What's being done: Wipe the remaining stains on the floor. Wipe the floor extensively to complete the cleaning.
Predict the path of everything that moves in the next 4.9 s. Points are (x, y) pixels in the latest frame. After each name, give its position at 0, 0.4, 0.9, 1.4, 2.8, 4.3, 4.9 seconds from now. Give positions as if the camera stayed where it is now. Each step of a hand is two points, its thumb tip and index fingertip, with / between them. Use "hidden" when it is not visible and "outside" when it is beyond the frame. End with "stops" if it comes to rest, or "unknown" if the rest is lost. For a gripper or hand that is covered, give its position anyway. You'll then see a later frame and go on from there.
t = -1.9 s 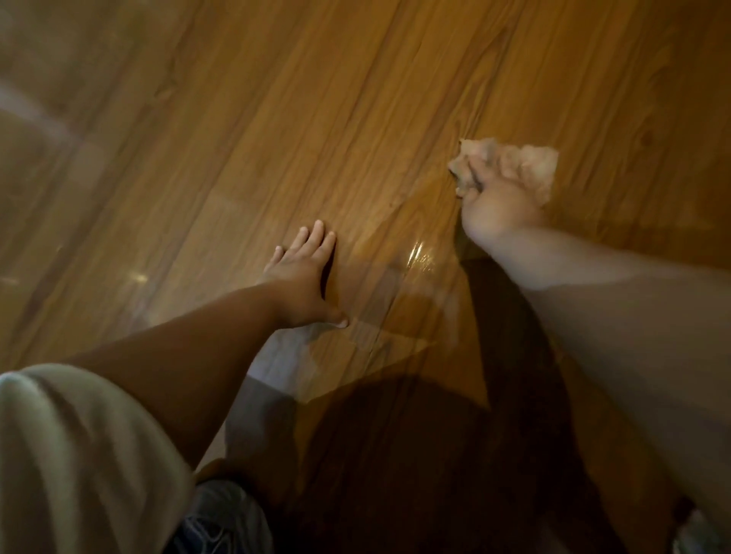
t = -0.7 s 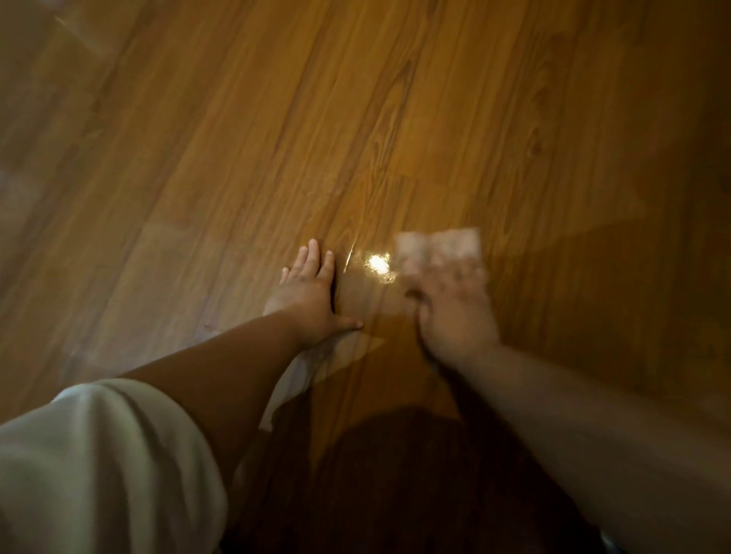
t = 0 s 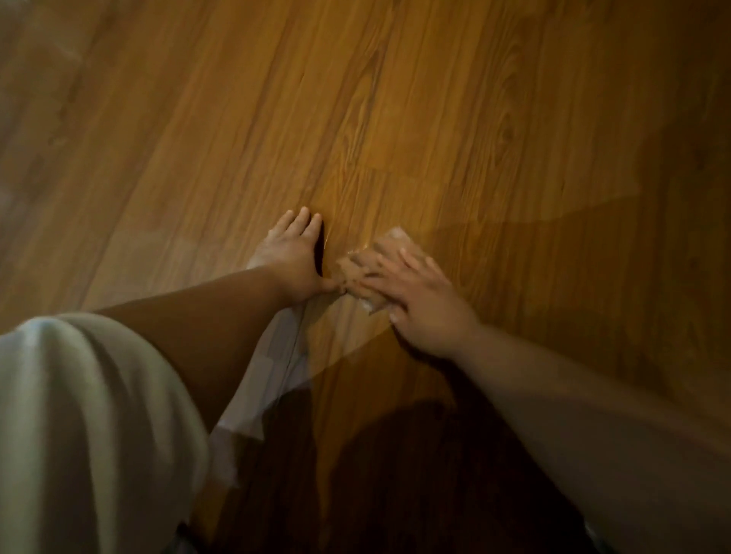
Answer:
beige cleaning cloth: (379, 265) (495, 162) (363, 132) (526, 139) (477, 150) (700, 251) (682, 160)
left hand: (346, 285)/(316, 205) (356, 291)/(321, 211) (341, 261)/(315, 210) (343, 264)/(315, 210) (414, 248)/(381, 195) (664, 180)/(662, 219) (642, 99)/(635, 98)
right hand: (390, 303)/(356, 271) (464, 174)/(475, 149) (347, 161)/(332, 139) (489, 155)/(505, 121) (468, 178)/(449, 146) (709, 257)/(716, 230) outside

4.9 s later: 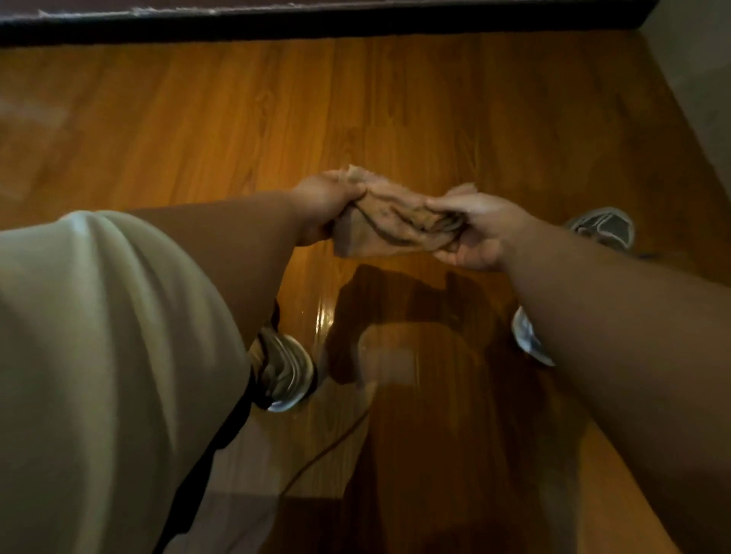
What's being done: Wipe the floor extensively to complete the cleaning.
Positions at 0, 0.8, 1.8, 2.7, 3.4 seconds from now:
beige cleaning cloth: (394, 217) (358, 160) (256, 157) (418, 159) (435, 178)
left hand: (364, 189)/(368, 187) (365, 170)/(359, 143) (286, 171)/(268, 162) (433, 185)/(436, 175) (432, 204)/(442, 190)
right hand: (420, 206)/(433, 203) (409, 160)/(422, 147) (448, 162)/(455, 151) (496, 145)/(503, 138) (488, 145)/(496, 138)

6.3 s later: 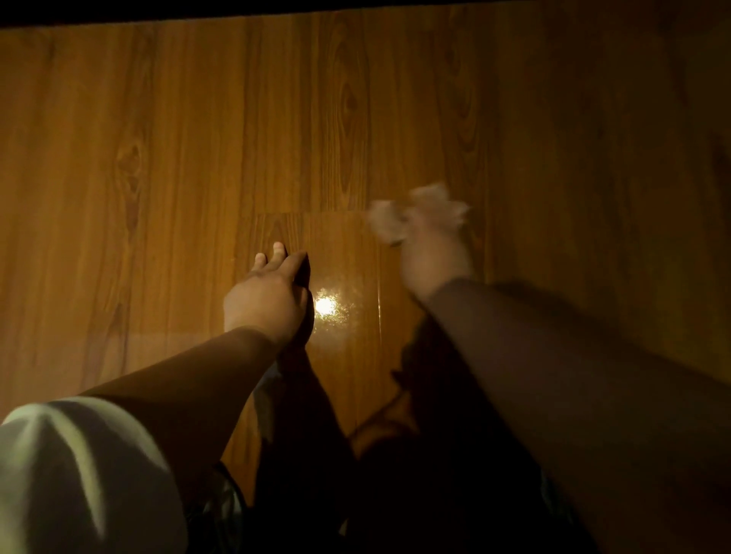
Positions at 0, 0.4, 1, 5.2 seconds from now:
beige cleaning cloth: hidden (520, 194) (554, 317) hidden
left hand: (297, 280)/(299, 242) (296, 282)/(299, 240) (328, 382)/(330, 319) (489, 268)/(464, 189)

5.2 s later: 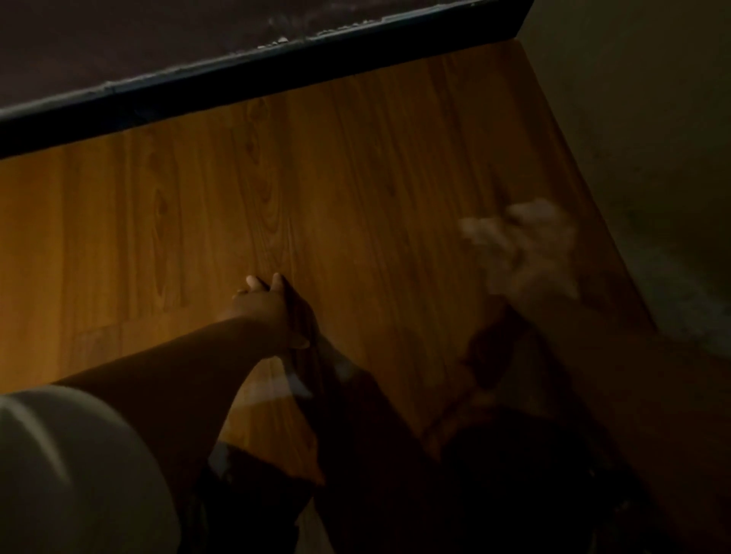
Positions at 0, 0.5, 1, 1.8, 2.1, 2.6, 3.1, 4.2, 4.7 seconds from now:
beige cleaning cloth: hidden (344, 252) (356, 248) (641, 379) (599, 310) (349, 270) (417, 214) (317, 209) (291, 294)
left hand: (304, 341)/(276, 268) (305, 342)/(275, 257) (303, 344)/(275, 255) (312, 327)/(282, 267) (343, 326)/(307, 258) (337, 322)/(291, 251) (332, 325)/(291, 247) (300, 337)/(248, 270) (265, 286)/(273, 292)

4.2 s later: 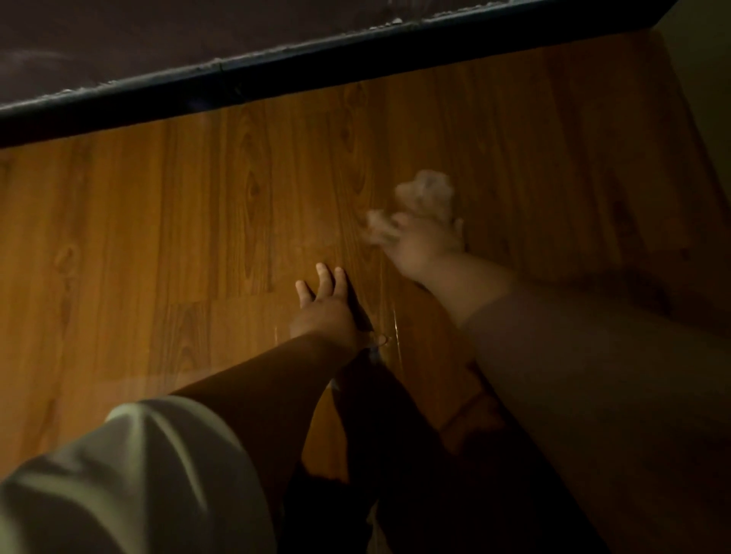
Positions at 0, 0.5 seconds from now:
beige cleaning cloth: (413, 206) (395, 296)
left hand: (384, 337)/(336, 262) (377, 287)/(377, 292)
right hand: (385, 237)/(386, 218) (400, 257)/(396, 277)

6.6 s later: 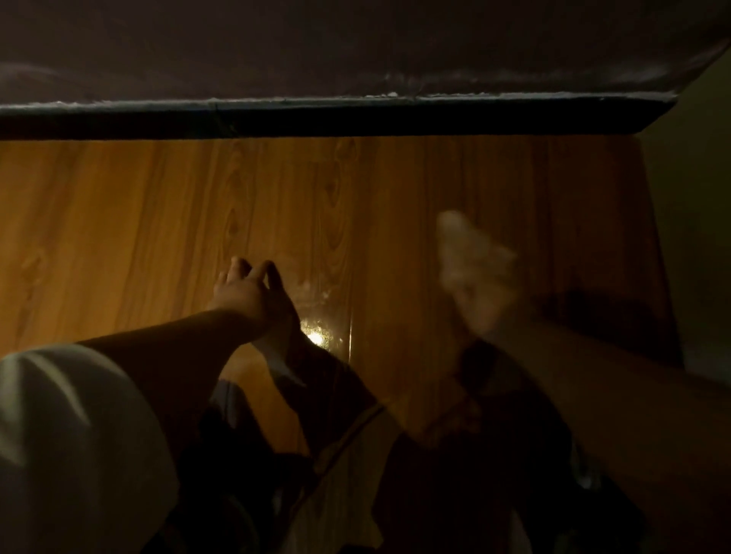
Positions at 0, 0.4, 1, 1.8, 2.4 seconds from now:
beige cleaning cloth: hidden (321, 269) (291, 211) (380, 269) (326, 367)
left hand: (274, 293)/(266, 261) (268, 265)/(242, 219) (264, 266)/(230, 211) (235, 323)/(242, 299) (222, 419)/(230, 394)

